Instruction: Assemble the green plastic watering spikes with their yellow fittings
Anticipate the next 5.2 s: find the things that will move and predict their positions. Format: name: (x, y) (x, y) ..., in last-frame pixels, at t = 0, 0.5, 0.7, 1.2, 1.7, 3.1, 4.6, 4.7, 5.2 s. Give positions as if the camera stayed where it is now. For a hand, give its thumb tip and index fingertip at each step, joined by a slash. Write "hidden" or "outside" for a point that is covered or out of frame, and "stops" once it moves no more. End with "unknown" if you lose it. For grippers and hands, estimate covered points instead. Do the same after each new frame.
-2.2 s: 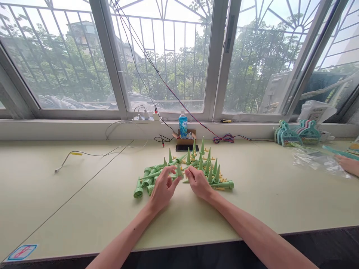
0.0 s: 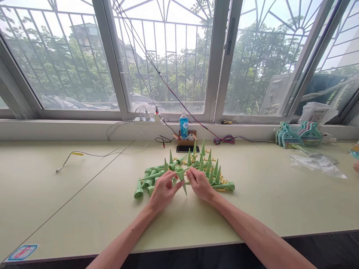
green plastic watering spike with yellow fitting: (182, 179) (180, 175) (180, 174) (179, 175) (179, 177) (180, 173) (179, 175) stops
left hand: (183, 182)/(180, 183) (182, 180)/(178, 181) (181, 179)/(178, 179) (174, 170)/(178, 187) (178, 173)/(178, 192) (183, 180)/(181, 178) (175, 170)/(175, 194) (174, 170)/(177, 194) (176, 171)/(181, 194)

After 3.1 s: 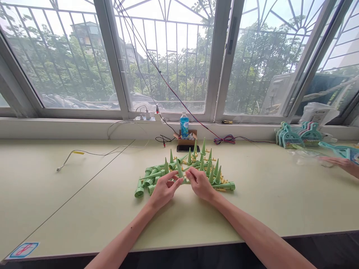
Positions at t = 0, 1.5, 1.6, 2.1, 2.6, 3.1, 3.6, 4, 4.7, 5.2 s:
green plastic watering spike with yellow fitting: (180, 172) (179, 174) (179, 175) (178, 176) (179, 173) (182, 177) stops
left hand: (183, 179)/(181, 177) (175, 170)/(176, 193) (175, 169)/(177, 193) (176, 170)/(181, 193) (179, 173)/(185, 187) (183, 180)/(182, 187) stops

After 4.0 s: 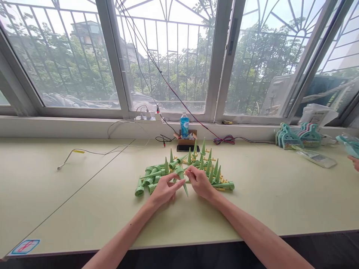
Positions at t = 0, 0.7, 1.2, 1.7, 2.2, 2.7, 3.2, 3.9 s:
left hand: (185, 181)/(181, 184) (185, 180)/(181, 184) (185, 180)/(182, 184) (185, 182)/(181, 179) (181, 178)/(181, 173) (173, 170)/(180, 188) (176, 172)/(180, 188) (181, 175)/(175, 187)

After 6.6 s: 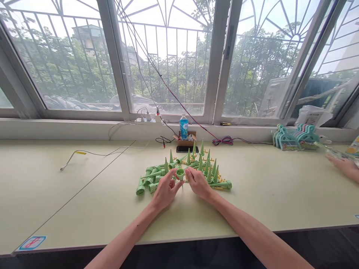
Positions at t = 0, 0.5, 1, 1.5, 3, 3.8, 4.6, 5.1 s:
left hand: (183, 181)/(180, 176) (182, 177)/(177, 180) (175, 172)/(179, 191) (180, 176)/(181, 187) (179, 174)/(182, 188) (183, 181)/(180, 183) (181, 177)/(179, 180) (177, 172)/(180, 188)

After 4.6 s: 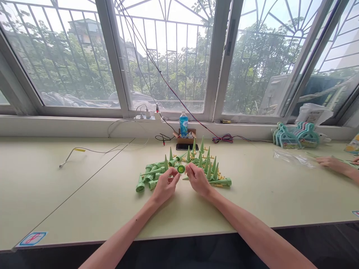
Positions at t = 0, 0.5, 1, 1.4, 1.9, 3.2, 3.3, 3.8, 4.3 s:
green plastic watering spike with yellow fitting: (181, 170) (180, 173) (181, 170) (181, 171) (179, 172) (181, 177) (181, 178) (178, 176) (178, 176)
left hand: (181, 174)/(178, 177) (177, 170)/(180, 185) (184, 180)/(184, 176) (182, 177)/(182, 171) (179, 171)/(181, 184) (183, 178)/(178, 178) (183, 178)/(178, 178) (180, 173)/(178, 171) (182, 174)/(178, 175)
right hand: (187, 167)/(189, 175) (186, 168)/(190, 177) (186, 167)/(190, 177) (185, 166)/(190, 177) (185, 168)/(190, 177) (184, 168)/(189, 178) (183, 168)/(188, 178) (182, 172)/(186, 180) (182, 174)/(188, 181)

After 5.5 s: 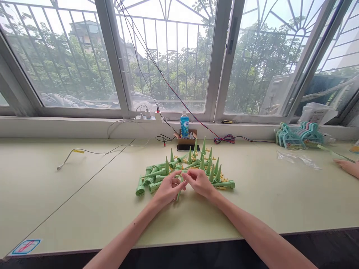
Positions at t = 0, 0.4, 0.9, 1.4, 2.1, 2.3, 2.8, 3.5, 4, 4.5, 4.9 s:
green plastic watering spike with yellow fitting: (180, 184) (180, 184) (181, 182) (182, 178) (182, 175) (181, 174) (180, 176) (180, 179) (181, 180) (180, 184) (179, 183)
left hand: (188, 181)/(184, 172) (187, 181)/(184, 174) (186, 181)/(184, 173) (185, 180)/(183, 172) (186, 183)/(183, 169) (185, 181)/(181, 168) (182, 181)/(181, 174) (182, 183)/(184, 178) (185, 181)/(185, 183) (179, 177)/(179, 178) (178, 171)/(179, 173)
right hand: (183, 174)/(189, 184) (182, 176)/(187, 185) (181, 175)/(186, 185) (181, 175)/(186, 184) (183, 173)/(190, 182) (185, 171)/(190, 180) (188, 169)/(193, 178) (188, 170)/(193, 178) (188, 170)/(192, 178) (188, 171)/(190, 178) (187, 172)/(187, 175)

